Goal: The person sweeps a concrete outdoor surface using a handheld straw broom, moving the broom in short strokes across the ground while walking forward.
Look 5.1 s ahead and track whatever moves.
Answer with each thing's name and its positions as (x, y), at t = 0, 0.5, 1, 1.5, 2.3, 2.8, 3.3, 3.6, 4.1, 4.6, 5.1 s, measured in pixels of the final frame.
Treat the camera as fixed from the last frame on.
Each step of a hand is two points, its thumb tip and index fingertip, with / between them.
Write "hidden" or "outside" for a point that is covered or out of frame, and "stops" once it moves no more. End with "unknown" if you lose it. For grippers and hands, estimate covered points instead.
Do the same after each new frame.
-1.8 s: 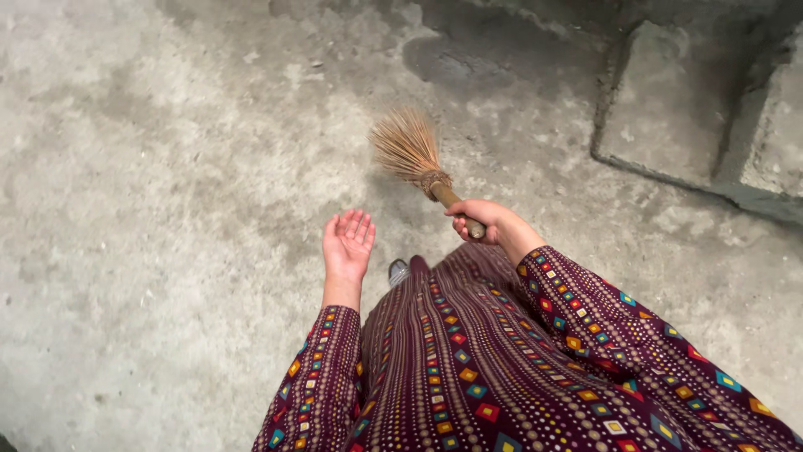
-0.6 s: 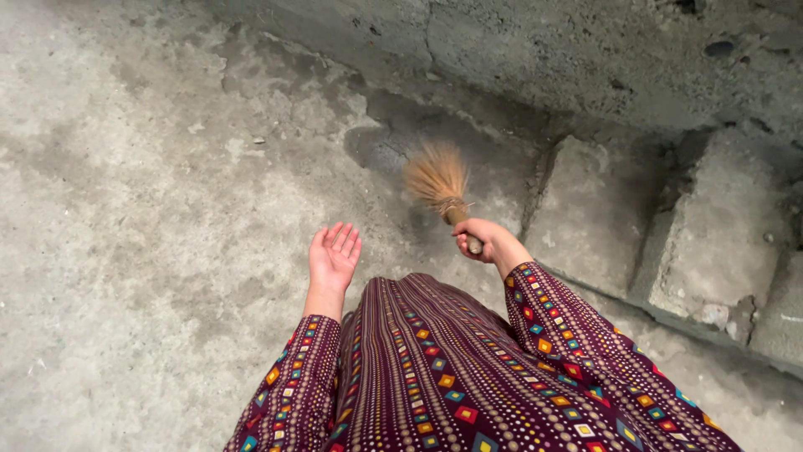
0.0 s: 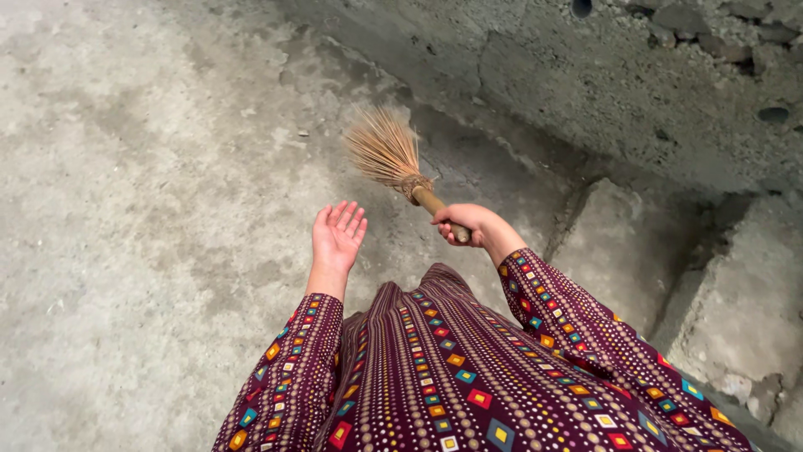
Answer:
straw hand broom: (406, 178) (400, 179) (461, 185) (472, 242) (412, 202) (330, 240) (233, 240) (294, 180) (171, 256) (134, 216) (106, 267)
left hand: (329, 208)/(346, 202) (317, 208)/(335, 201) (298, 243)/(324, 232) (292, 324)/(310, 315) (275, 308)/(292, 300) (214, 336)/(232, 328) (197, 328)/(212, 317) (169, 339)/(185, 327) (111, 345)/(129, 333) (35, 351)/(38, 368) outside
right hand: (434, 221)/(440, 223) (427, 217)/(431, 217) (475, 224)/(481, 223) (452, 292)/(455, 290) (427, 250)/(431, 248) (342, 286)/(344, 286) (294, 263)/(297, 255) (301, 207)/(306, 205) (214, 266)/(215, 264) (168, 224)/(172, 219) (123, 269)/(126, 263)

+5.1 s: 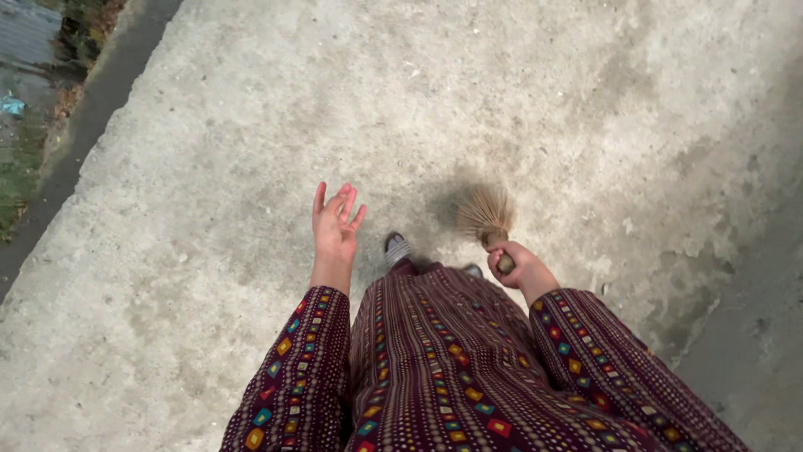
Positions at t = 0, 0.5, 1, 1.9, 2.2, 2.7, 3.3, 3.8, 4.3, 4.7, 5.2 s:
straw hand broom: (491, 229) (377, 132) (505, 121) (482, 9) (479, 13) outside outside outside outside outside outside
left hand: (343, 197)/(320, 187) (309, 182)/(318, 174) (340, 134)/(350, 129) (349, 48)/(361, 49) (319, 38)/(332, 44) outside outside outside outside outside outside
right hand: (490, 249)/(497, 252) (424, 192)/(428, 190) (498, 147)/(504, 149) (510, 55)/(512, 61) (478, 34)/(472, 29) outside outside outside outside outside outside

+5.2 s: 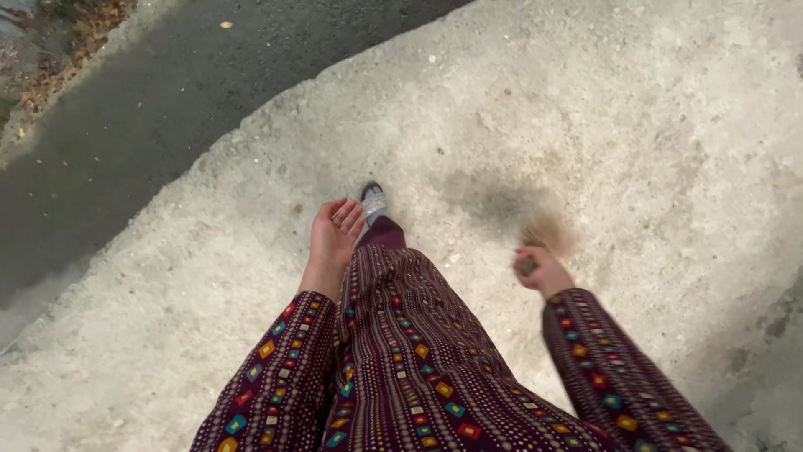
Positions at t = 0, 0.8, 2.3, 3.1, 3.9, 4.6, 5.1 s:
straw hand broom: (540, 244) (254, 80) (454, 3) (522, 29) (462, 13) (387, 80) (473, 228)
left hand: (332, 203)/(345, 200) (298, 162)/(311, 160) (440, 73)/(447, 74) (377, 42)/(386, 43) (398, 110)/(400, 101) (456, 193)/(450, 182) (482, 253)/(473, 245)
right hand: (512, 246)/(513, 249) (354, 170)/(353, 148) (515, 92)/(510, 85) (516, 69)/(516, 74) (483, 8)/(490, 4) (437, 78)/(439, 66) (479, 194)/(479, 188)

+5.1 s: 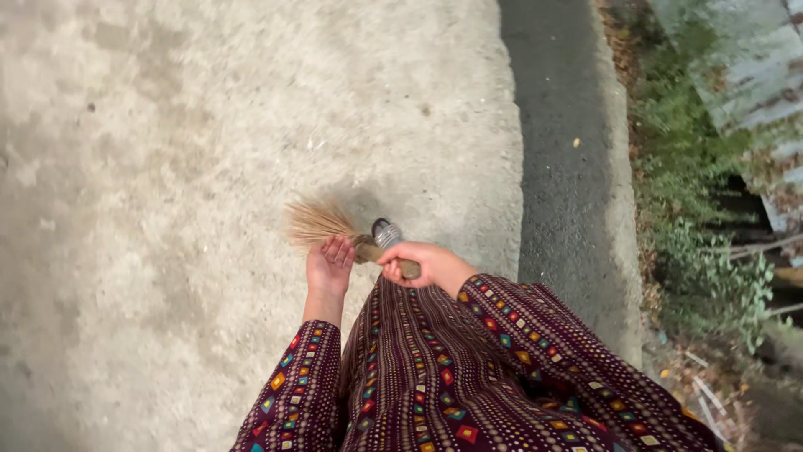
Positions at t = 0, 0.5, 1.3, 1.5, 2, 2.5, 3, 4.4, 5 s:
straw hand broom: (354, 242) (463, 133) (312, 139) (438, 56) (313, 29) outside outside outside outside
left hand: (325, 241)/(334, 238) (297, 224)/(309, 219) (300, 187)/(312, 183) (313, 146)/(325, 143) (295, 123)/(307, 120) (240, 60)/(254, 60) (232, 25)/(248, 28) outside outside
right hand: (383, 261)/(387, 263) (461, 158)/(467, 163) (376, 138)/(378, 143) (453, 83)/(458, 84) (350, 71)/(356, 70) outside outside outside outside

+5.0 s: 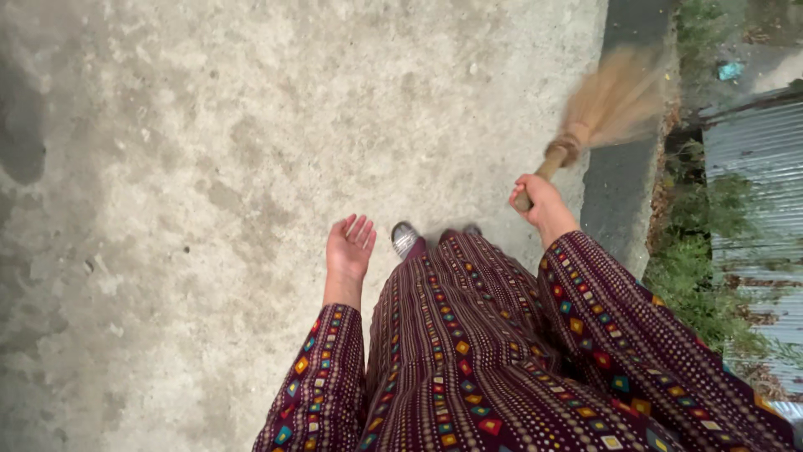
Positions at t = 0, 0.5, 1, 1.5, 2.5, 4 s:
straw hand broom: (573, 138) (377, 134) (607, 29) (506, 35) (579, 22) outside
left hand: (343, 222)/(356, 216) (366, 172)/(377, 168) (418, 99)/(429, 101) (405, 40)/(417, 47) (462, 15)/(471, 27) (482, 16)/(490, 18)
right hand: (517, 183)/(522, 183) (437, 165)/(437, 165) (569, 69)/(576, 71) (510, 71)/(514, 75) (576, 43)/(576, 48) outside

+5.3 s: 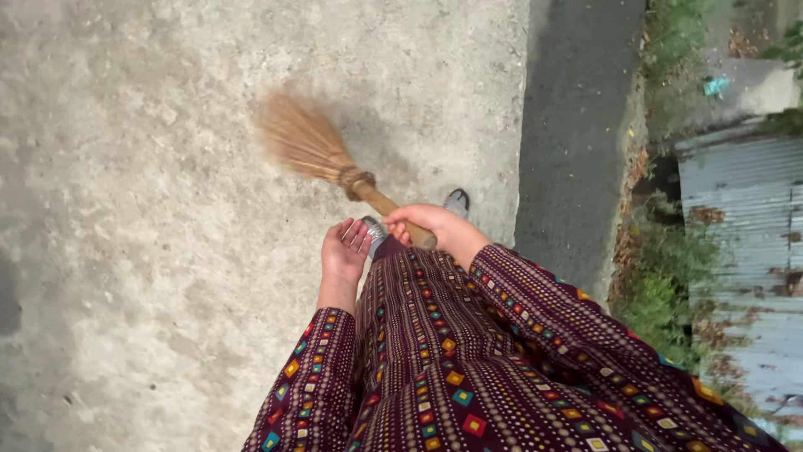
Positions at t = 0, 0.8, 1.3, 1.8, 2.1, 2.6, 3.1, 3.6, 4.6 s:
straw hand broom: (345, 175) (452, 118) (433, 73) (466, 35) (312, 39) (542, 19) outside outside outside
left hand: (339, 225)/(352, 220) (362, 194)/(374, 189) (343, 143)/(357, 141) (327, 112)/(341, 112) (327, 95)/(339, 103) (386, 75)/(399, 79) (376, 50)/(385, 50) (334, 21)/(346, 21) outside
right hand: (390, 219)/(392, 221) (439, 170)/(442, 171) (467, 101)/(474, 104) (441, 89)/(444, 93) (361, 92)/(360, 97) (524, 59)/(530, 62) (445, 21)/(451, 24) outside outside

